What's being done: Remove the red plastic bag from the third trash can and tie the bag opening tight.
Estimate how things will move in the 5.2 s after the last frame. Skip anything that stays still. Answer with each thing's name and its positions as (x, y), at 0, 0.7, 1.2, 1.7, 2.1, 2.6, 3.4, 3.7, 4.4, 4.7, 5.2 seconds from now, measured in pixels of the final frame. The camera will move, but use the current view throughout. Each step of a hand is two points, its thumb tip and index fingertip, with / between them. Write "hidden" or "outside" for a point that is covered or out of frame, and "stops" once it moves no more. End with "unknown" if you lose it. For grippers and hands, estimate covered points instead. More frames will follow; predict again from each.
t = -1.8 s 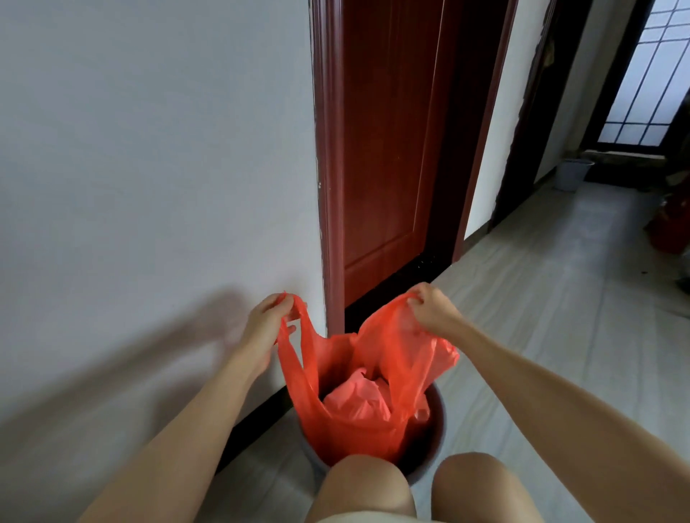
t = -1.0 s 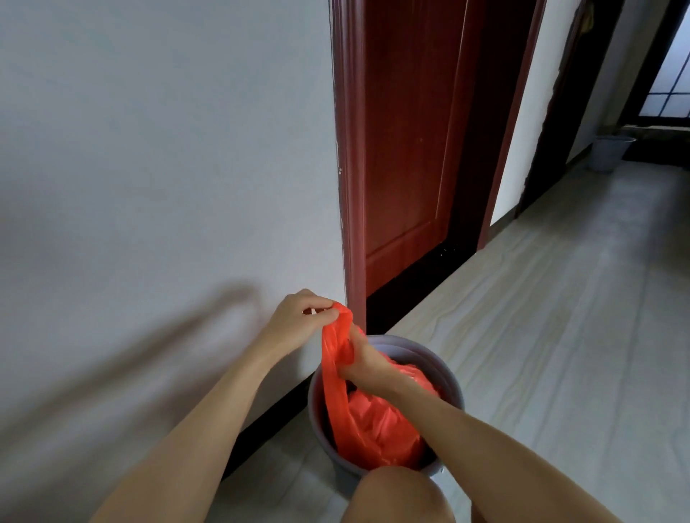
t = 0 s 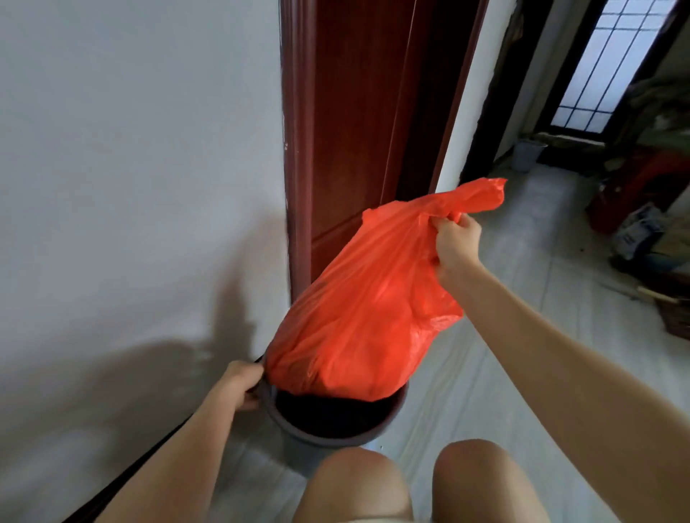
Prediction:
red plastic trash bag: (364, 313) (555, 365) (559, 433) (539, 424) (535, 426) (523, 434) (517, 461) (511, 465) (517, 458) (510, 460) (506, 457)
left hand: (270, 370)/(266, 380) (560, 361)/(516, 276) (542, 397)/(544, 403) (514, 380)/(522, 387) (534, 377)/(525, 378) (514, 369)/(511, 384) (510, 405)/(517, 415) (508, 412)/(504, 415) (521, 422)/(549, 416) (506, 418)/(505, 407) (510, 415)/(516, 424)
right hand: (431, 221)/(434, 219) (604, 260)/(611, 264) (613, 376)/(620, 376) (584, 448)/(598, 421) (557, 404)/(559, 400) (559, 419)/(553, 409) (561, 430)/(559, 433) (544, 421)/(548, 424) (538, 436)/(532, 438) (533, 430)/(535, 419) (524, 434)/(515, 415)

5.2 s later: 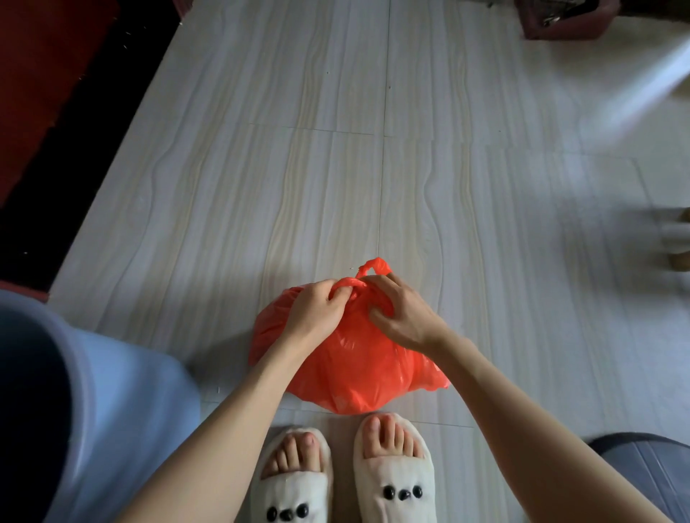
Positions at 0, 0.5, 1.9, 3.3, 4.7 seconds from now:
red plastic trash bag: (354, 347) (358, 353) (347, 335) (349, 319) (351, 342)
left hand: (349, 284)/(360, 291) (349, 324)/(352, 284) (235, 299)/(249, 295) (348, 292)/(340, 277) (366, 300)/(342, 266)
right hand: (371, 304)/(356, 280) (385, 312)/(365, 286) (414, 306)/(409, 313) (417, 295)/(407, 295) (412, 276)/(404, 278)

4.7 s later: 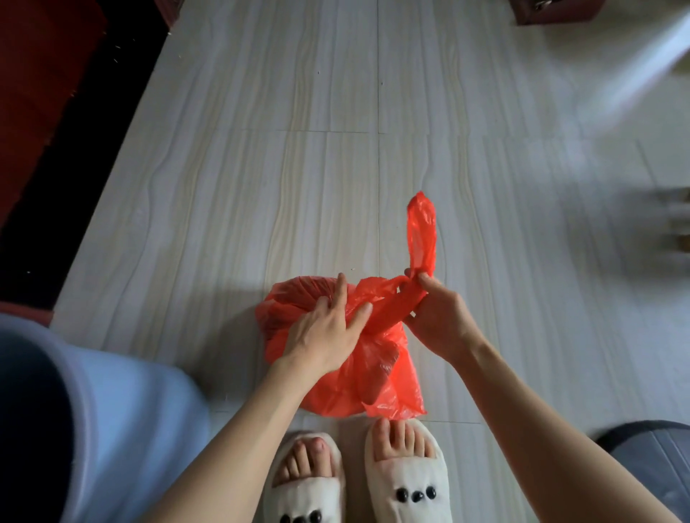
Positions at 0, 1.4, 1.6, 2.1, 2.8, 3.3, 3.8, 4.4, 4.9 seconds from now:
red plastic trash bag: (356, 345) (361, 345) (352, 346) (343, 344) (346, 340) (335, 343) (336, 343) (337, 327) (343, 328)
left hand: (368, 301)/(342, 268) (357, 303)/(361, 305) (333, 305)/(336, 302) (348, 299)/(348, 295) (336, 322)/(345, 317) (326, 309)/(328, 308) (315, 313)/(321, 315) (327, 312)/(328, 305) (332, 308)/(332, 305)
right hand: (414, 275)/(405, 278) (379, 296)/(381, 281) (363, 330)/(372, 317) (360, 316)/(365, 307) (358, 300)/(364, 297) (349, 333)/(339, 310) (347, 333)/(338, 330) (379, 309)/(359, 292) (374, 309)/(366, 307)

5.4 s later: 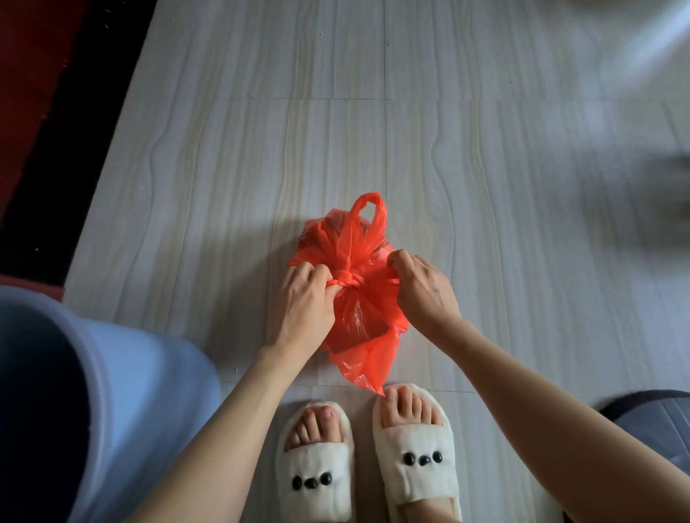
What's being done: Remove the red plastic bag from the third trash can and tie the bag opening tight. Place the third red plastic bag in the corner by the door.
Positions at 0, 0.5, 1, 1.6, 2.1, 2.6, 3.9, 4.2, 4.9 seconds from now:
red plastic trash bag: (354, 291) (362, 300) (348, 290) (404, 243) hidden hidden hidden hidden hidden
left hand: (336, 286)/(325, 290) (340, 292)/(325, 296) (322, 279)/(318, 288) (339, 213)/(326, 204) unknown
right hand: (410, 278)/(396, 264) (440, 269)/(425, 249) (424, 243)/(423, 213) (411, 240)/(405, 213) unknown

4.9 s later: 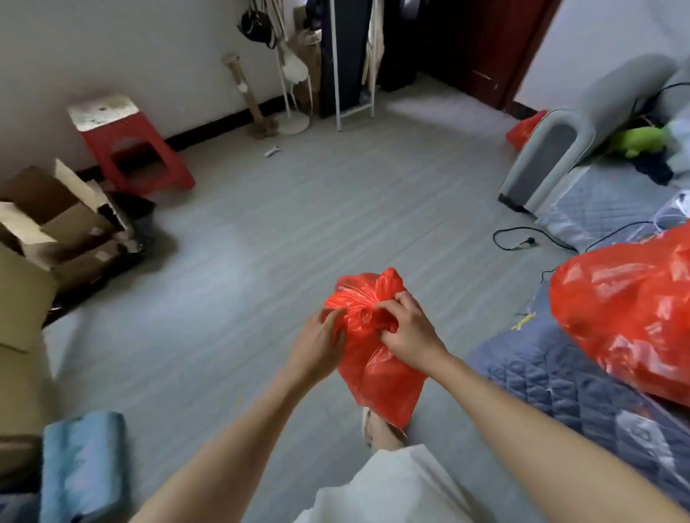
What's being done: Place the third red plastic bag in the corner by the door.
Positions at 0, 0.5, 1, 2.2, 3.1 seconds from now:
red plastic trash bag: (372, 343) (397, 148) (419, 67) (532, 12) (513, 111)
left hand: (341, 327)/(344, 305) (379, 138)/(381, 132) (407, 57)/(410, 56) (527, 6)/(531, 7) (503, 109)/(508, 109)
right hand: (380, 331)/(372, 308) (403, 142)/(400, 132) (424, 61)/(425, 55) (535, 11)/(540, 10) (512, 114)/(513, 112)

